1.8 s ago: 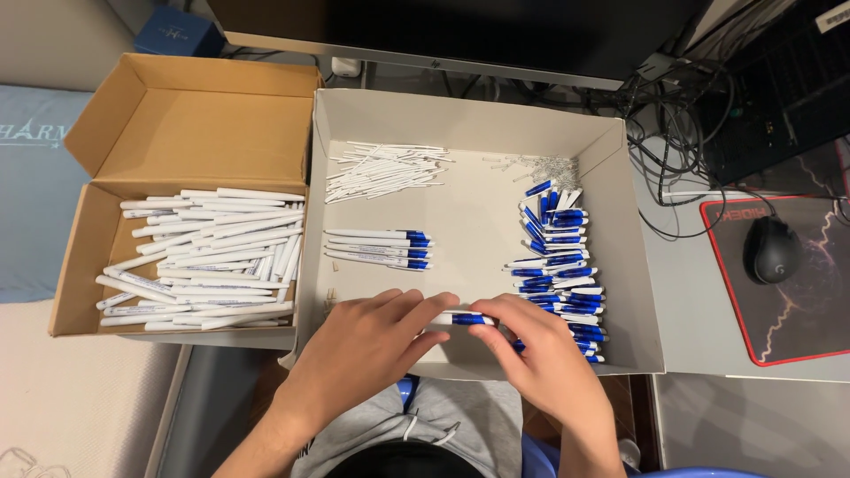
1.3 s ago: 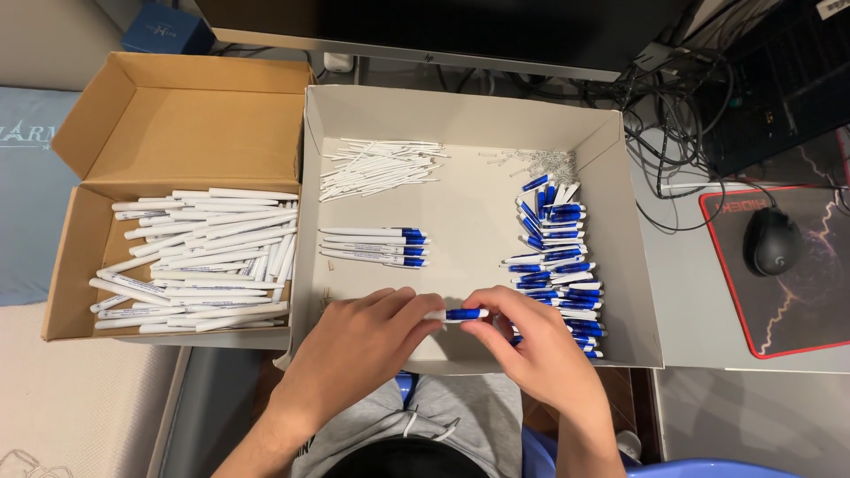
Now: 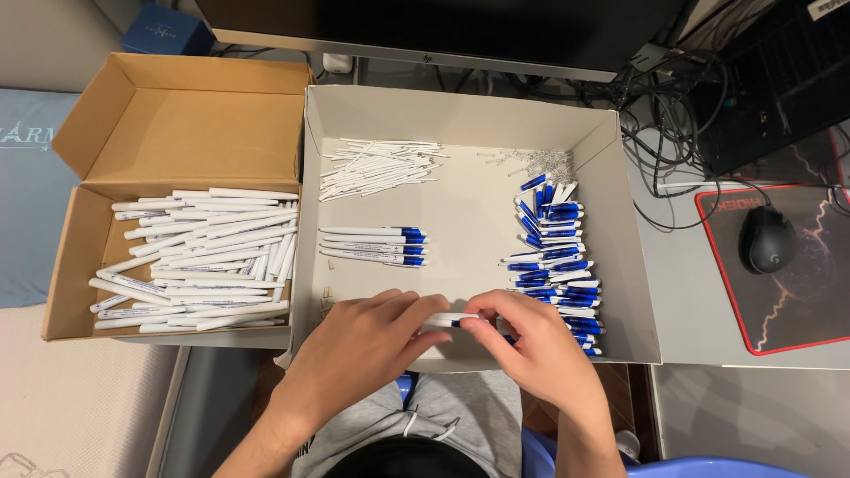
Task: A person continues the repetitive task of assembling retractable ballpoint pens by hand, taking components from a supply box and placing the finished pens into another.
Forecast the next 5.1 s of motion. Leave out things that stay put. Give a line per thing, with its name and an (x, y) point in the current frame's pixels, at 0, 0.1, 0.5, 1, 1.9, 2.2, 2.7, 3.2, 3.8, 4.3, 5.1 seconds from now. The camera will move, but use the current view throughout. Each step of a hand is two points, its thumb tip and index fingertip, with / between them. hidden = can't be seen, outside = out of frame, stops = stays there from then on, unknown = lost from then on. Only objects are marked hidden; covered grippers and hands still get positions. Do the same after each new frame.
white pen with blue top: (430, 320) (431, 321) (431, 320) (429, 322) (434, 325) (433, 323) (433, 322) (435, 322) (416, 294) (375, 223) (388, 208)
left hand: (444, 336)/(434, 308) (440, 334)/(436, 313) (439, 330)/(425, 317) (438, 329)/(419, 324) (439, 335)/(432, 321) (439, 330)/(430, 323) (434, 331)/(439, 307) (422, 340)/(445, 302) (420, 305)/(432, 295) (375, 231)/(362, 175) (392, 210)/(379, 137)
right hand: (468, 320)/(468, 324) (468, 319)/(468, 331) (464, 329)/(462, 322) (462, 331)/(462, 322) (466, 326)/(477, 345) (463, 329)/(465, 329) (458, 337)/(453, 314) (473, 325)/(465, 311) (484, 308)/(472, 272) (472, 306)/(462, 295) (472, 305)/(462, 298)

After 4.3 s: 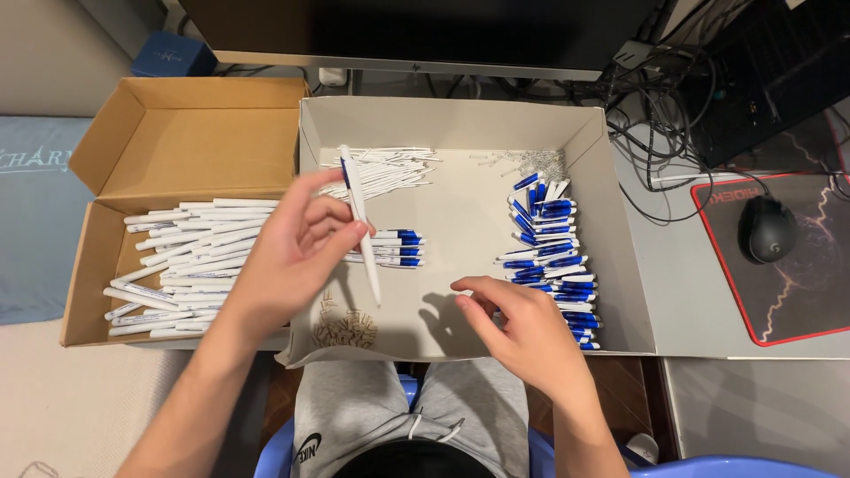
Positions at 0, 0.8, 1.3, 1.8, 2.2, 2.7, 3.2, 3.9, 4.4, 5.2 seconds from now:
white pen with blue top: (361, 223) (376, 207) (371, 203) (337, 175) (339, 198) (376, 191) (384, 232) (367, 229) stops
left hand: (362, 231)/(351, 179) (378, 211)/(364, 142) (371, 207)/(350, 143) (332, 177)/(346, 171) (315, 159)/(318, 211) (378, 196)/(403, 179) (370, 245)/(377, 238) (357, 269)/(359, 282) (350, 319)/(355, 314) (362, 189)/(362, 183)
right hand: (463, 303)/(454, 292) (462, 302)/(454, 295) (463, 299)/(456, 294) (463, 301)/(455, 295) (462, 302)/(455, 296) (462, 302)/(455, 297) (466, 302)/(450, 294) (537, 291)/(520, 295) (536, 285)/(524, 279) (513, 168)/(505, 165)

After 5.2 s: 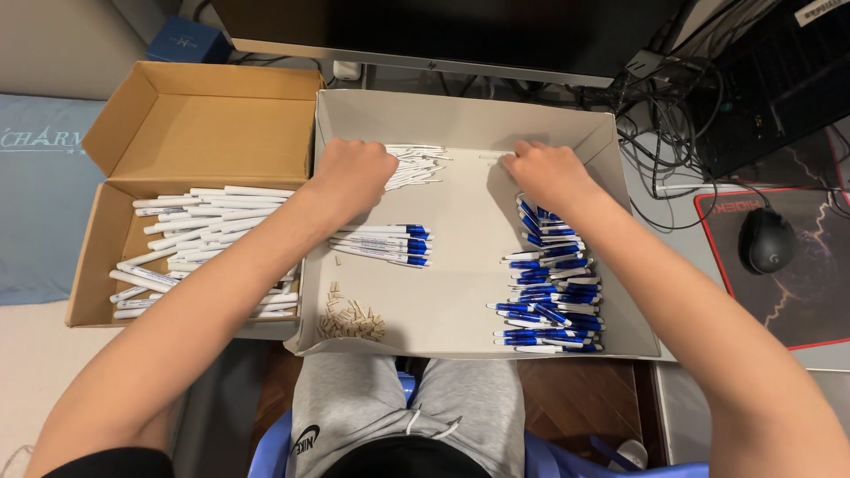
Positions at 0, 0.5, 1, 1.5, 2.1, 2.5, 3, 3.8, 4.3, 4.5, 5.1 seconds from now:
thin white ink refill: hidden hidden hidden (459, 287) (452, 292) (451, 293) (456, 295) (466, 307) (467, 295) (468, 304) (496, 316)
small metal spring: hidden (506, 169) (557, 208) (522, 278) (508, 286) (506, 285) (500, 291) (501, 292) (502, 294) (510, 299) (537, 315)
left hand: (373, 186)/(373, 180) (369, 184)/(372, 188) (395, 208)/(404, 208) (420, 295)/(429, 294) (413, 305)/(413, 311) (410, 302)/(412, 309) (415, 305)/(416, 306) (427, 304)/(420, 319) (425, 298)/(426, 306) (432, 303)/(434, 311) (454, 320)/(439, 319)
right hand: (523, 172)/(514, 169) (515, 173)/(518, 173) (567, 227)/(558, 217) (535, 283)/(530, 272) (524, 290)/(517, 287) (520, 290)/(513, 287) (508, 295)/(501, 292) (504, 303)/(496, 315) (505, 306)/(484, 288) (505, 305)/(484, 303) (501, 322)/(493, 314)

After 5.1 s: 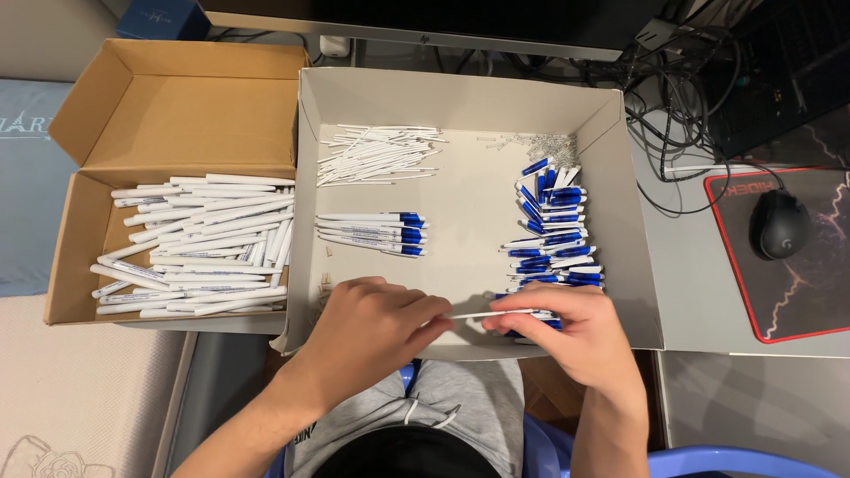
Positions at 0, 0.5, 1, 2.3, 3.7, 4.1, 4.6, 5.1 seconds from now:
thin white ink refill: (494, 313) (531, 289) (550, 267) hidden hidden hidden hidden hidden
small metal spring: (538, 312) (563, 259) (549, 254) hidden hidden hidden hidden hidden
white pen barrel: hidden hidden hidden (297, 267) (413, 285) (366, 249) (363, 247) (356, 254)
left hand: (450, 318)/(434, 316) (225, 209)/(228, 200) (236, 232)/(237, 215) (318, 283)/(316, 268) (412, 308)/(439, 269) (361, 265)/(381, 227) (360, 267)/(374, 217) (362, 277)/(364, 236)
right hand: (500, 319)/(491, 312) (548, 261)/(530, 290) (552, 261)/(530, 277) (519, 279)/(515, 273) (500, 306)/(493, 269) (510, 276)/(511, 275) (501, 287)/(497, 280) (378, 295)/(385, 291)

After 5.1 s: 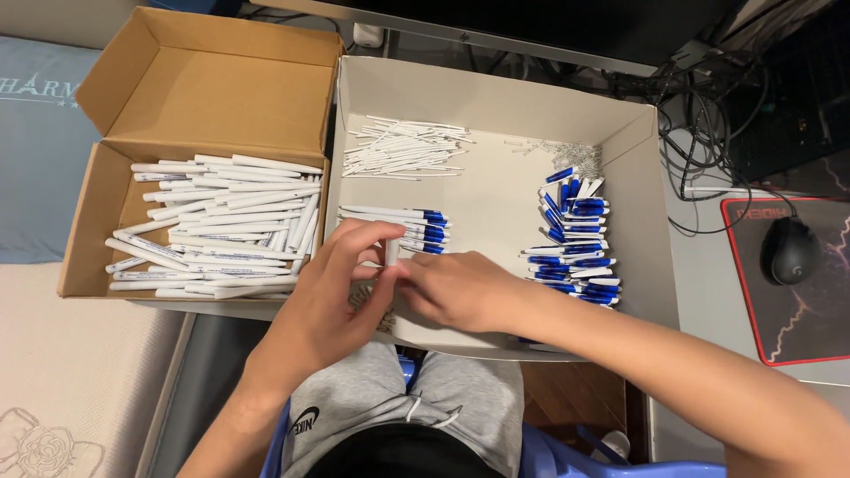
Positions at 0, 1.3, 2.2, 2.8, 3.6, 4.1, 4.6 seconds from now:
white pen barrel: (392, 251) (380, 252) (420, 260) (430, 265) (426, 267) (427, 269) (419, 277)
blue pen top with white clip: hidden hidden (535, 272) (526, 276) (493, 291) (485, 294) (481, 297)
left hand: (395, 275)/(402, 233) (388, 271)/(388, 229) (452, 296)/(452, 250) (453, 282)/(460, 265) (464, 286)/(453, 272) (454, 296)/(451, 276) (458, 288)/(447, 275)
right hand: (399, 293)/(404, 288) (390, 296)/(397, 297) (483, 278)/(478, 272) (515, 277)/(493, 229) (488, 302)/(479, 284) (486, 306)/(466, 277) (477, 312)/(470, 290)

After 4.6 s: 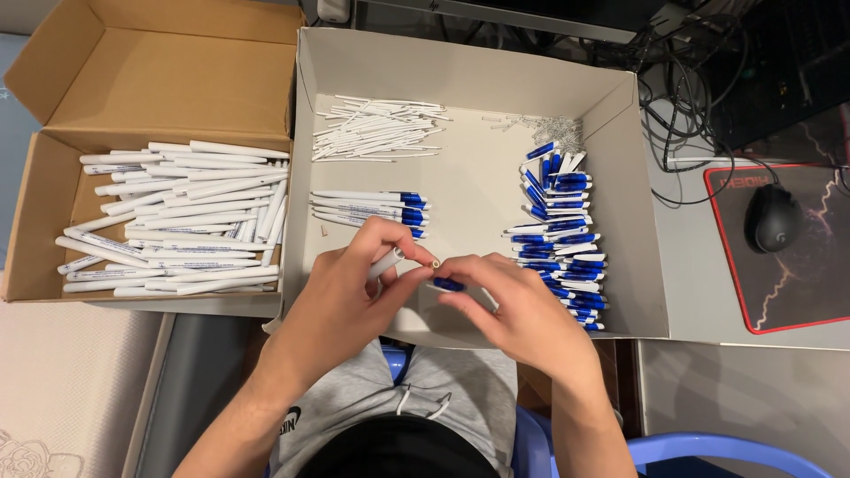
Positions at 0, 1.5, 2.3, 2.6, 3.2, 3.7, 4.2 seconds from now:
white pen barrel: (381, 266) (381, 287) (378, 281) (380, 283) (383, 248) (406, 270) (423, 282)
blue pen top with white clip: (449, 284) (451, 290) (451, 289) (452, 288) (466, 262) (501, 271) (490, 281)
left hand: (423, 275)/(410, 262) (431, 291)/(435, 290) (431, 283)/(430, 289) (434, 286)/(432, 286) (437, 275)/(420, 225) (423, 276)/(442, 248) (435, 290)/(451, 273)
right hand: (445, 300)/(438, 277) (449, 300)/(443, 288) (446, 299)/(444, 286) (450, 297)/(444, 285) (458, 275)/(455, 255) (493, 281)/(492, 267) (482, 293)/(477, 275)

